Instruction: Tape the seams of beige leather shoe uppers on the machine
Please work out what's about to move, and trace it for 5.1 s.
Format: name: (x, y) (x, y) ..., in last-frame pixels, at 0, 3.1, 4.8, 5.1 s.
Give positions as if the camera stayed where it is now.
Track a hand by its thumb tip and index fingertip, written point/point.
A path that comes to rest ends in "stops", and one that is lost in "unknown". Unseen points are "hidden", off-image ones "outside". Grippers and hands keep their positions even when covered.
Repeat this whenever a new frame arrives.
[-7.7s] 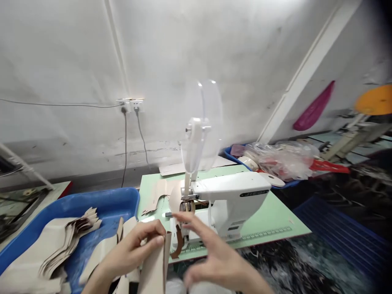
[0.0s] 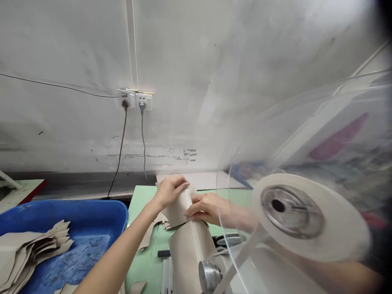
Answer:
beige leather shoe upper: (178, 205) (163, 244) hidden hidden
beige leather shoe upper: (191, 253) (191, 253) (180, 206) (176, 204)
beige leather shoe upper: hidden outside (190, 258) (190, 258)
left hand: (188, 182)/(187, 188) outside (180, 182)/(179, 187) (185, 180)/(184, 187)
right hand: (199, 208)/(197, 209) outside (254, 233)/(248, 231) (188, 215)/(184, 217)

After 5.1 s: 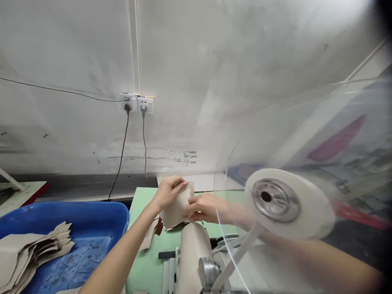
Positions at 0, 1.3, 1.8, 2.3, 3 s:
beige leather shoe upper: (177, 205) (170, 202) (162, 216) stops
left hand: (185, 182)/(185, 189) (151, 201)/(147, 188) (94, 263)/(95, 258) outside outside
right hand: (189, 216)/(185, 218) (194, 190)/(192, 192) unknown

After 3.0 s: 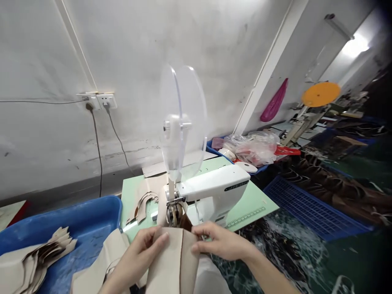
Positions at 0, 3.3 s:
beige leather shoe upper: (164, 204) (134, 176)
beige leather shoe upper: (173, 260) (166, 200)
left hand: (170, 235)/(163, 250) (115, 171)/(118, 173)

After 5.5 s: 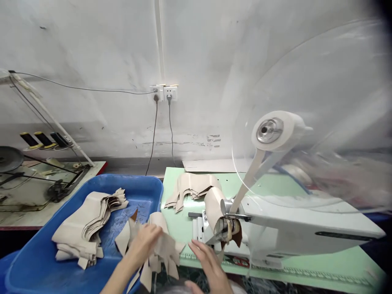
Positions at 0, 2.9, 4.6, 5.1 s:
beige leather shoe upper: (214, 206) (209, 167) (193, 183) (193, 183)
beige leather shoe upper: (153, 238) (215, 203) stops
beige leather shoe upper: hidden (150, 211) (150, 211) (139, 232)
left hand: (157, 232)/(161, 236) (220, 169)/(216, 163) (148, 188)/(147, 184) (130, 232)/(134, 231)
right hand: (189, 276)/(185, 246) (217, 181)/(214, 185) (223, 170)/(220, 166) unknown

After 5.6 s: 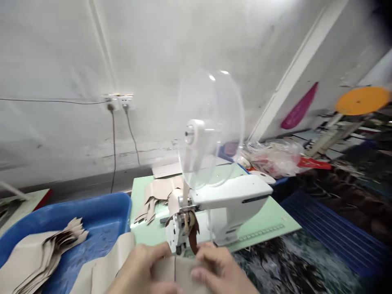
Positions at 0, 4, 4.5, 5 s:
beige leather shoe upper: (178, 275) (178, 205) stops
beige leather shoe upper: (107, 265) (119, 272) (118, 267) (175, 275)
left hand: (180, 277)/(168, 278) (104, 273)/(109, 261) (92, 282)/(96, 283) (168, 262)/(156, 268)

